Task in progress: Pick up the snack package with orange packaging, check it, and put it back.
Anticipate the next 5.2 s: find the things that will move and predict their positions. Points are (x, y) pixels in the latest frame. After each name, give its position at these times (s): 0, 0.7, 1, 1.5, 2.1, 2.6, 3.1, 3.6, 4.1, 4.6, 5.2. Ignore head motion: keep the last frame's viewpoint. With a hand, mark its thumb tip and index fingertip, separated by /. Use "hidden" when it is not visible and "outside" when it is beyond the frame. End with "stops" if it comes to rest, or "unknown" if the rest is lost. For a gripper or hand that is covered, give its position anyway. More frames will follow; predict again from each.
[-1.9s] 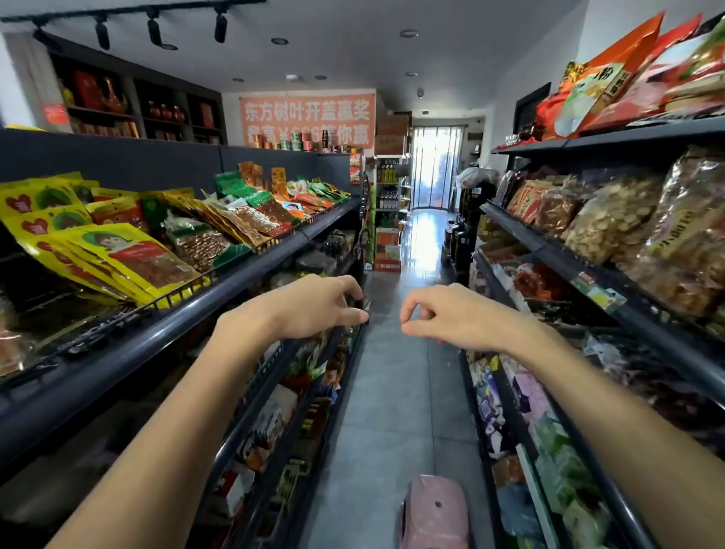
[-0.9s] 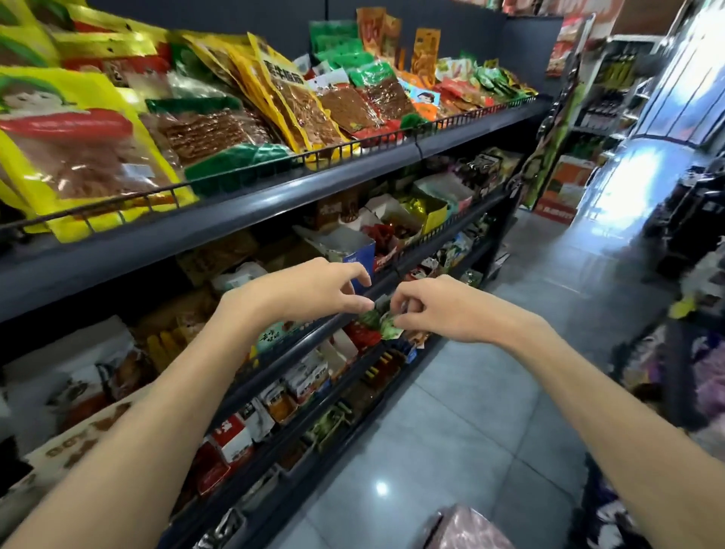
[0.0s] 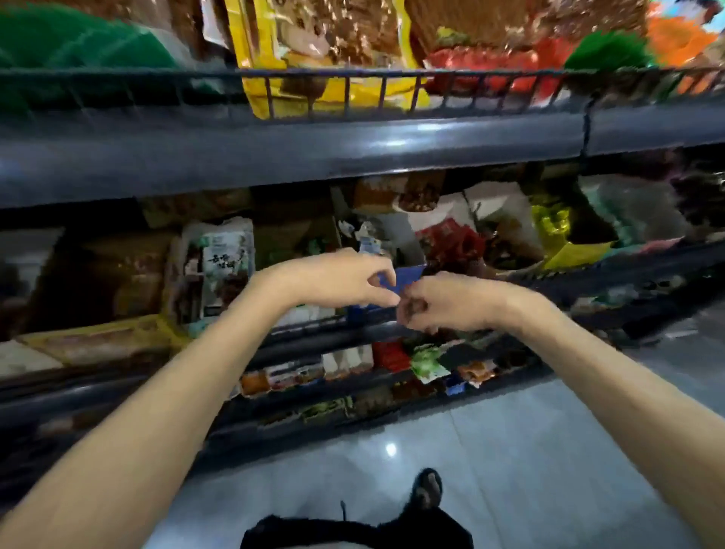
orange and white snack packet: (254, 381) (254, 381) (254, 381) (254, 381) (254, 381) (254, 381) (254, 381) (254, 381) (253, 381) (266, 393) (320, 387)
left hand: (406, 300)/(399, 291) (346, 388)/(338, 386) (339, 399)/(334, 395) (330, 410)/(326, 402) (320, 423)/(316, 419) (301, 429)/(304, 430) (257, 394)/(257, 390) (248, 393)/(237, 385) (245, 394)/(239, 387) (261, 398)/(263, 396) (310, 391)/(312, 404)
right hand: (410, 321)/(406, 326) (374, 384)/(372, 387) (356, 398)/(357, 400) (336, 417)/(335, 417) (328, 428)/(328, 428) (320, 436)/(317, 436) (289, 394)/(283, 388) (257, 374)/(250, 361) (263, 371)/(256, 370) (274, 378)/(275, 373) (329, 365)/(326, 360)

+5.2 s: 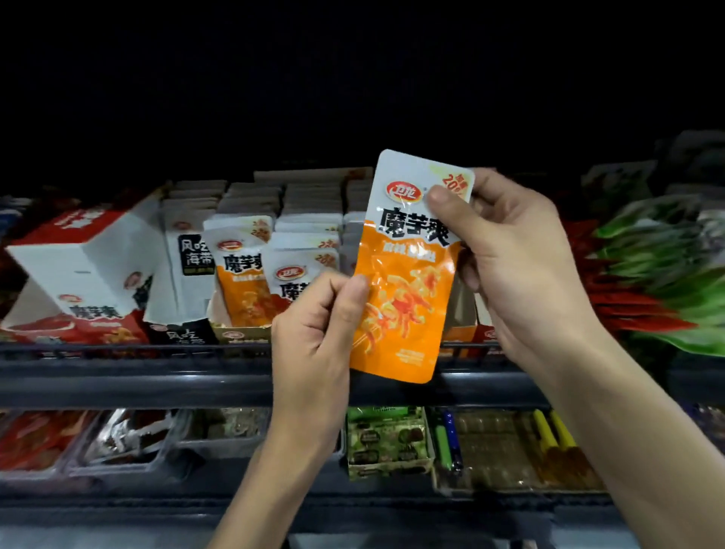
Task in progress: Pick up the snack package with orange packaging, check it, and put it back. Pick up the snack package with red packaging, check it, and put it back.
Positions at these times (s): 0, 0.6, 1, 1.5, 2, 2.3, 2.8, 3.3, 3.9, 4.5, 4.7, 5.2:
orange and white snack packet: (406, 266) (456, 292) (474, 265) (484, 203) (432, 236) (426, 239) (428, 229) (422, 224) (409, 219) stops
orange and white snack packet: (241, 271) (241, 271) (241, 271) (241, 271) (241, 271) (241, 271) (241, 271) (241, 271) (241, 271) (241, 271) (221, 277) (183, 210)
left hand: (369, 273)/(371, 327) (429, 298)/(439, 320) (439, 296)/(434, 296) (420, 324)/(417, 325) (418, 331)/(413, 330) (419, 336)/(413, 332) (417, 335)/(414, 332) (419, 332)/(415, 330) (318, 295)/(329, 290) (232, 305)/(219, 315) (226, 301)/(217, 314) (225, 267)/(184, 254)
right hand: (445, 202)/(433, 190) (471, 245)/(472, 231) (488, 238)/(515, 189) (501, 187)/(534, 138) (448, 215)/(439, 180) (454, 231)/(440, 179) (435, 271)/(435, 271) (432, 264)/(416, 223) (413, 217)/(390, 209) (256, 270)/(242, 227) (256, 257)/(239, 228) (249, 163)/(243, 154)

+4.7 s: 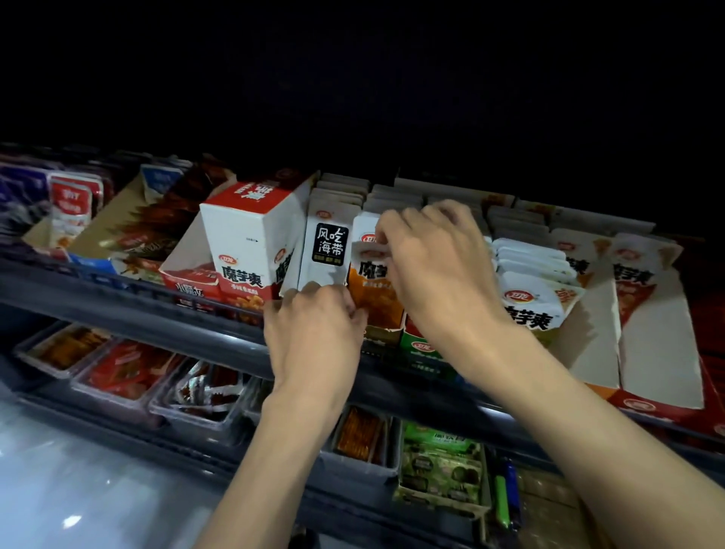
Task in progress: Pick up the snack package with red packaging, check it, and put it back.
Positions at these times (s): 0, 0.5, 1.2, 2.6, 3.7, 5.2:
orange and white snack packet: (373, 275) (398, 212) (605, 259) (675, 280) (561, 294) (567, 276)
left hand: (362, 298)/(348, 308) (389, 268)/(349, 247) (518, 305)/(513, 325) (609, 337)/(576, 344) (545, 385)/(542, 376) (539, 384)/(546, 373)
right hand: (401, 263)/(395, 233) (464, 178)/(457, 169) outside/(700, 207) (721, 240)/outside (592, 288)/(596, 251) (543, 334)/(541, 330)

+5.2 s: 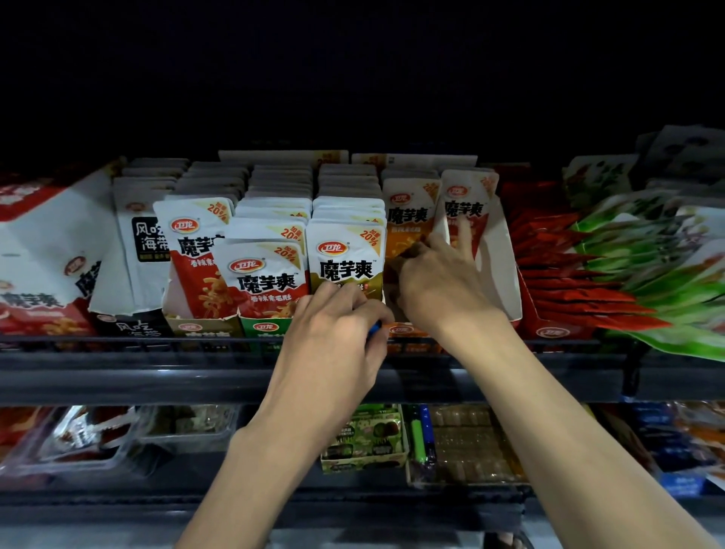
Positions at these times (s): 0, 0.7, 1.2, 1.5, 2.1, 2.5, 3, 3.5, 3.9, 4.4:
red and white snack packet: (198, 258) (198, 258) (198, 258) (198, 258) (202, 263) (118, 183) (308, 225) (416, 247) (468, 239) (521, 200)
left hand: (381, 333)/(386, 321) (300, 289)/(315, 281) (187, 289)/(168, 270) (177, 300)/(169, 279) (184, 286)/(143, 253) (98, 228)/(115, 230) (250, 260)/(260, 289) (380, 278)/(374, 296) (430, 290)/(416, 293) (459, 335)/(460, 316)
right hand: (394, 283)/(396, 279) (412, 206)/(394, 204) (201, 251)/(192, 205) (185, 230)/(186, 179) (224, 247)/(211, 225) (130, 108)/(137, 116) (320, 119)/(317, 123) (438, 172)/(445, 156) (494, 153)/(509, 138) (553, 146)/(566, 135)

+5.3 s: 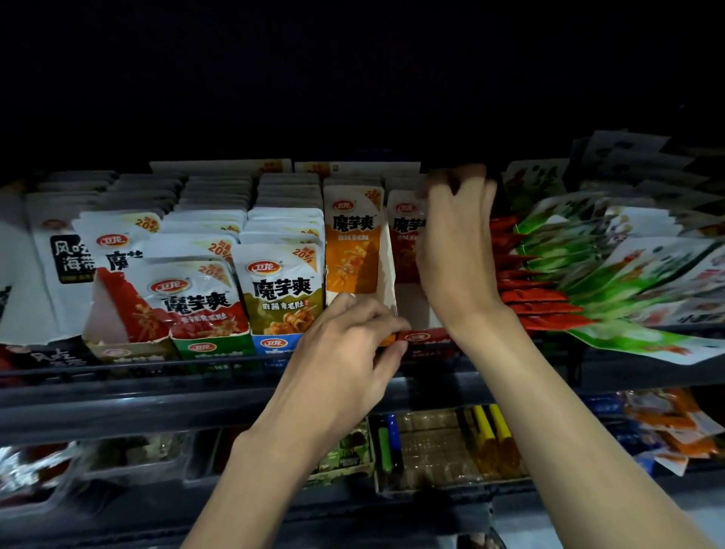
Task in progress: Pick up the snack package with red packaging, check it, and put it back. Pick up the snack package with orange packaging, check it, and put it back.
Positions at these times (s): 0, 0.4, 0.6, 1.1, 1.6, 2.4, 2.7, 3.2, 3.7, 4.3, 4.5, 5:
red and white snack packet: (407, 235) (411, 211) stops
red and white snack packet: (123, 275) (123, 275) (123, 275) (123, 275) (123, 275) (123, 275) (99, 285) (49, 272) (90, 195) (292, 239) (322, 253) (377, 261)
left hand: (404, 337)/(408, 322) (401, 338)/(408, 321) (404, 340)/(408, 323) (405, 342)/(414, 320) (360, 324)/(379, 309) (87, 315)/(87, 298) (87, 310)/(80, 293) (73, 281)/(32, 255) (73, 279)/(105, 328) (261, 309)/(253, 355) (307, 326)/(305, 353) (368, 333)/(355, 348)
right hand: (442, 233)/(424, 198) (405, 266)/(396, 233) (406, 266)/(396, 233) (407, 268)/(393, 232) (416, 257)/(399, 221) (92, 249)/(82, 206) (124, 257)/(102, 214) (72, 201)/(54, 190) (106, 56)/(118, 37) (304, 130)/(317, 127) (321, 142)/(332, 132) (366, 191)/(378, 177)

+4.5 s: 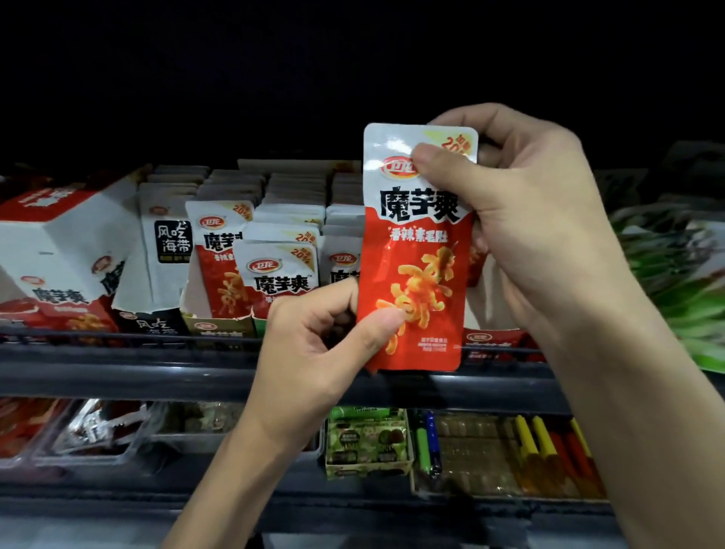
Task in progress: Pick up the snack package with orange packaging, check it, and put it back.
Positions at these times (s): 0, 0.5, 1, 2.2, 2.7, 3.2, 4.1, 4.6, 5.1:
red and white snack packet: (417, 247) (459, 259) (522, 207) (472, 240) (476, 221) (471, 236) (471, 236) (471, 236) hidden
red and white snack packet: (278, 275) (278, 275) (278, 275) (278, 275) (278, 275) (278, 275) (281, 281) (285, 259) (346, 247)
left hand: (397, 313)/(389, 338) (445, 326)/(428, 340) (459, 350)/(468, 320) (463, 352)/(464, 324) (463, 355)/(465, 322) (454, 345)/(462, 318) (260, 297)/(239, 262) (238, 265)/(240, 262) (282, 284)/(280, 335)
right hand: (425, 146)/(433, 138) (455, 192)/(463, 181) (545, 162)/(560, 142) (498, 209)/(512, 196) (472, 258)/(454, 247) (499, 232)/(486, 213) (298, 290)/(284, 258) (306, 226)/(304, 227) (379, 174)/(369, 186)

